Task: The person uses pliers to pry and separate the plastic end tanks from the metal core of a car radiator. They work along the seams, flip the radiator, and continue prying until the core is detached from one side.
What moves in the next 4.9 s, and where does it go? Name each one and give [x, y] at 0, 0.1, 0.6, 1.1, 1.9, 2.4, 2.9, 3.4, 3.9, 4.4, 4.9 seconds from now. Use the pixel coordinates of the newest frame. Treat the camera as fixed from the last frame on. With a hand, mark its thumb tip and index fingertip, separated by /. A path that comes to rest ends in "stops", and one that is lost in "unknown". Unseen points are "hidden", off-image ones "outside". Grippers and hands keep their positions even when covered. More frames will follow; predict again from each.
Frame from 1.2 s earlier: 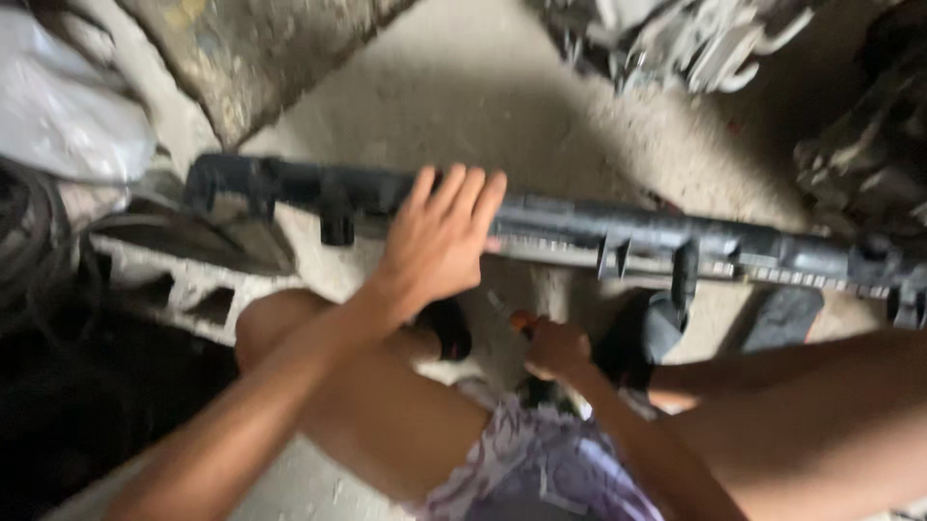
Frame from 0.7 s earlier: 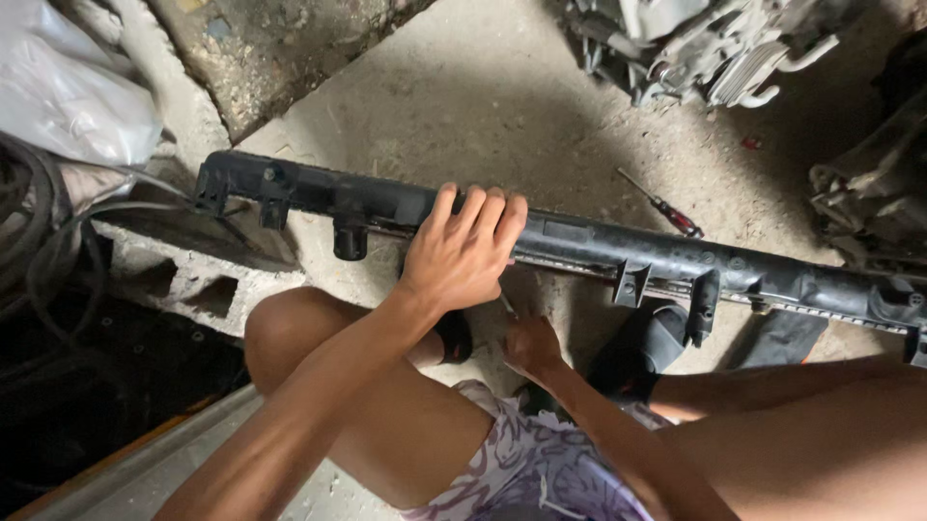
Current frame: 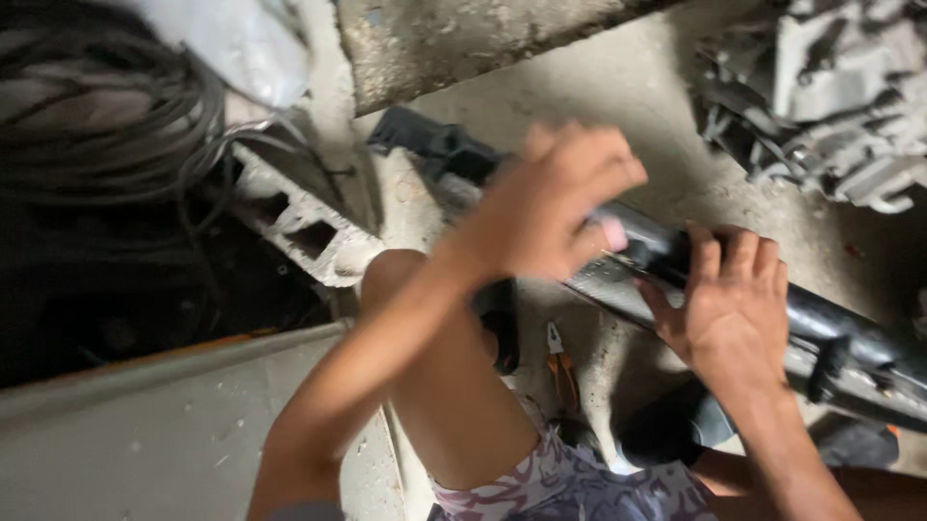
car radiator with black plastic end tank: [652, 282] [633, 275] [598, 257] [611, 246] [683, 301] [672, 308] [651, 311] [647, 314] [650, 315] [647, 323] [656, 327]
left hand: [587, 239]/[604, 183] [504, 152]/[506, 107] [410, 154]/[396, 78] [445, 142]/[414, 85] [593, 280]/[638, 224] [582, 302]/[612, 271] [566, 324]/[590, 301] [552, 335]/[581, 316] [577, 345]/[578, 315] [562, 367]/[553, 321] [525, 339]/[530, 319]
right hand: [638, 287]/[698, 222] [630, 284]/[689, 218] [632, 262]/[690, 207] [654, 272]/[718, 201] [690, 345]/[753, 279] [726, 416]/[808, 365] [739, 439]/[771, 410] [770, 476]/[760, 455] [769, 477]/[760, 456] [722, 477]/[743, 477] [724, 463]/[746, 463]

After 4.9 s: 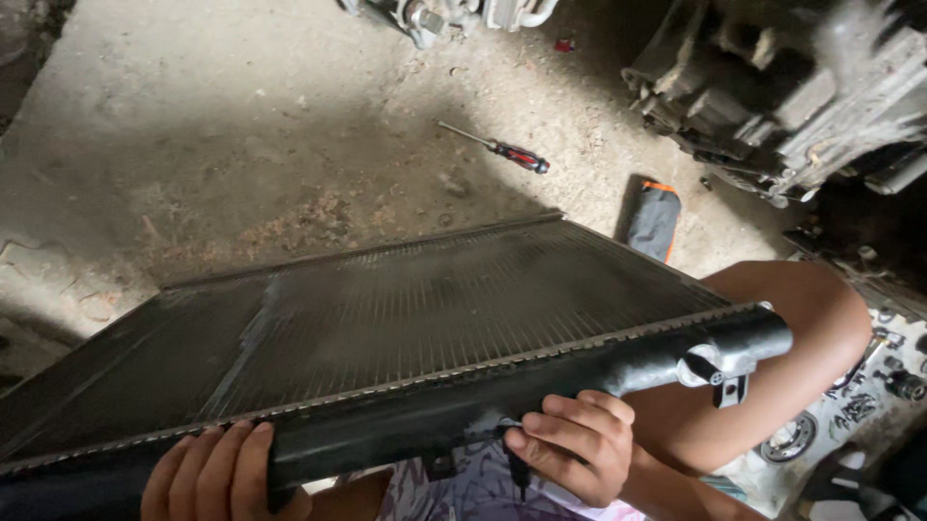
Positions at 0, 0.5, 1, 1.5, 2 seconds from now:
car radiator with black plastic end tank: [384, 336] [387, 337] [391, 352] [330, 372] [311, 405]
left hand: [261, 467]/[255, 435] [279, 471]/[254, 430] [290, 447]/[245, 406] [275, 393]/[247, 350] [213, 415]/[157, 406]
right hand: [507, 435]/[515, 437] [503, 433]/[508, 437] [512, 434]/[500, 417] [498, 351]/[492, 286] [462, 377]/[487, 325]

